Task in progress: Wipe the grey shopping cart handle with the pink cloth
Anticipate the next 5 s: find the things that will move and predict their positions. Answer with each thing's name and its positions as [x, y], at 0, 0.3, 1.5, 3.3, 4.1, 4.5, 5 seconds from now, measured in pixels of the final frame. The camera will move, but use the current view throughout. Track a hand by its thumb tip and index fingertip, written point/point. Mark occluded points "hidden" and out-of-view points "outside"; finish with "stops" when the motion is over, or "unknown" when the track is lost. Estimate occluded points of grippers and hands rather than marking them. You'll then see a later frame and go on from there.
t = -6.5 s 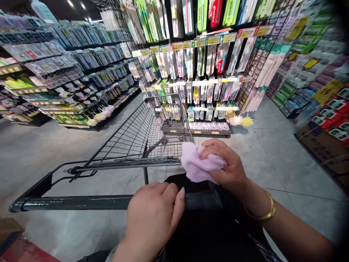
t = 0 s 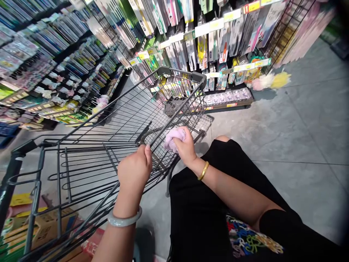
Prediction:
grey wire shopping cart: [121, 142] [120, 142] [132, 133] [136, 130] [128, 135] [127, 140] [120, 142]
pink cloth: [174, 138] [162, 141] [211, 101] [205, 123] [200, 128] [189, 138] [190, 121]
left hand: [149, 148]/[145, 155] [147, 152]/[147, 147] [182, 139]/[174, 146] [187, 133]/[175, 139] [186, 130]/[174, 136] [185, 131]/[174, 137] [179, 131]/[174, 139]
right hand: [174, 141]/[175, 135] [165, 145]/[162, 139] [211, 103]/[209, 98] [205, 121]/[206, 118] [201, 133]/[204, 125] [185, 139]/[189, 132] [189, 128]/[190, 117]

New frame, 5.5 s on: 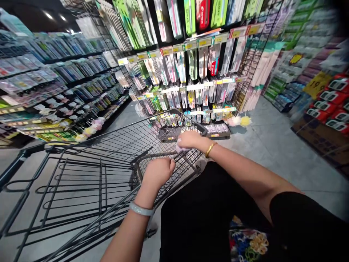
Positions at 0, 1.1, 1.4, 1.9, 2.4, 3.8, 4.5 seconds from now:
grey wire shopping cart: [112, 167] [99, 186] [108, 179] [113, 176] [113, 174] [124, 166] [150, 149]
pink cloth: [180, 146] [188, 163] [188, 150] [183, 135] [209, 155] [204, 145] [200, 139]
left hand: [173, 159]/[169, 167] [185, 168]/[178, 173] [200, 175]/[184, 181] [203, 183]/[184, 187] [202, 182]/[184, 186] [200, 178]/[182, 184] [198, 176]/[183, 182]
right hand: [178, 146]/[181, 147] [191, 163]/[190, 165] [192, 153]/[190, 154] [189, 141]/[186, 139] [210, 148]/[205, 144] [200, 146]/[199, 145] [201, 143]/[199, 139]

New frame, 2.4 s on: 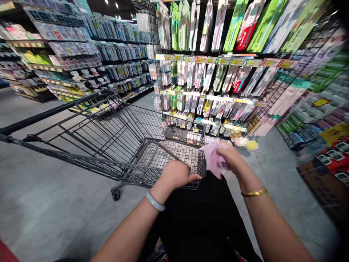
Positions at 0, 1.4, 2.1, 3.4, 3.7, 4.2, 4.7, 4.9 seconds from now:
grey wire shopping cart: [130, 144] [143, 140] [166, 135] [166, 133] [166, 133] [165, 134] [158, 137] [157, 139]
pink cloth: [214, 157] [210, 150] [207, 144] [205, 148] [205, 140] [205, 153] [208, 160] [206, 166]
left hand: [202, 176]/[183, 177] [201, 173]/[182, 174] [198, 172]/[183, 173] [198, 171]/[182, 173] [198, 171]/[182, 173] [198, 171]/[184, 172] [212, 165]/[199, 169] [212, 165]/[198, 170]
right hand: [217, 151]/[213, 147] [206, 149]/[205, 148] [207, 147]/[206, 143] [204, 149]/[203, 146] [203, 142]/[203, 139] [204, 154]/[203, 150] [210, 152]/[207, 153] [208, 156]/[206, 154]

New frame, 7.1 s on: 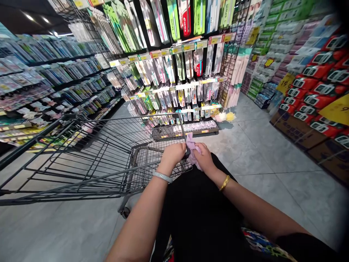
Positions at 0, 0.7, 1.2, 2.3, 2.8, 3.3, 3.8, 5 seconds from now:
grey wire shopping cart: [116, 156] [110, 158] [109, 162] [107, 164] [110, 163] [108, 163] [111, 162] [129, 153]
pink cloth: [192, 148] [180, 139] [179, 138] [180, 161] [161, 163] [171, 153] [151, 161] [172, 143]
left hand: [186, 144]/[182, 153] [184, 151]/[181, 154] [184, 154]/[183, 158] [158, 161]/[161, 166] [149, 161]/[151, 166] [153, 158]/[157, 161] [129, 165]/[130, 175] [144, 162]/[144, 167]
right hand: [195, 151]/[193, 148] [179, 138]/[181, 137] [179, 134]/[178, 134] [170, 160]/[174, 158] [155, 158]/[154, 157] [167, 153]/[172, 155] [148, 157]/[155, 160] [168, 142]/[172, 145]

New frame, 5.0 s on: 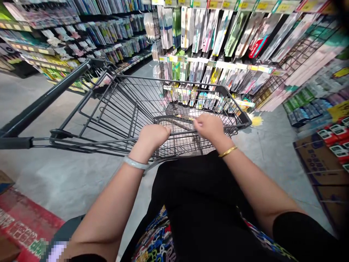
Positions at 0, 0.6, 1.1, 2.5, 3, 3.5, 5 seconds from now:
grey wire shopping cart: [150, 116] [154, 117] [155, 117] [157, 118] [155, 118] [153, 120] [153, 116]
pink cloth: [198, 124] [184, 133] [179, 133] [179, 133] [160, 137] [147, 137] [152, 153]
left hand: [163, 132]/[160, 137] [164, 135]/[165, 138] [165, 135]/[165, 138] [179, 140]/[181, 130] [160, 143]/[164, 133] [150, 145]/[154, 136] [155, 156]/[159, 150]
right hand: [196, 120]/[197, 125] [181, 127]/[183, 130] [180, 130]/[182, 131] [182, 122]/[186, 127] [183, 124]/[187, 130] [154, 128]/[160, 133] [151, 132]/[160, 136]

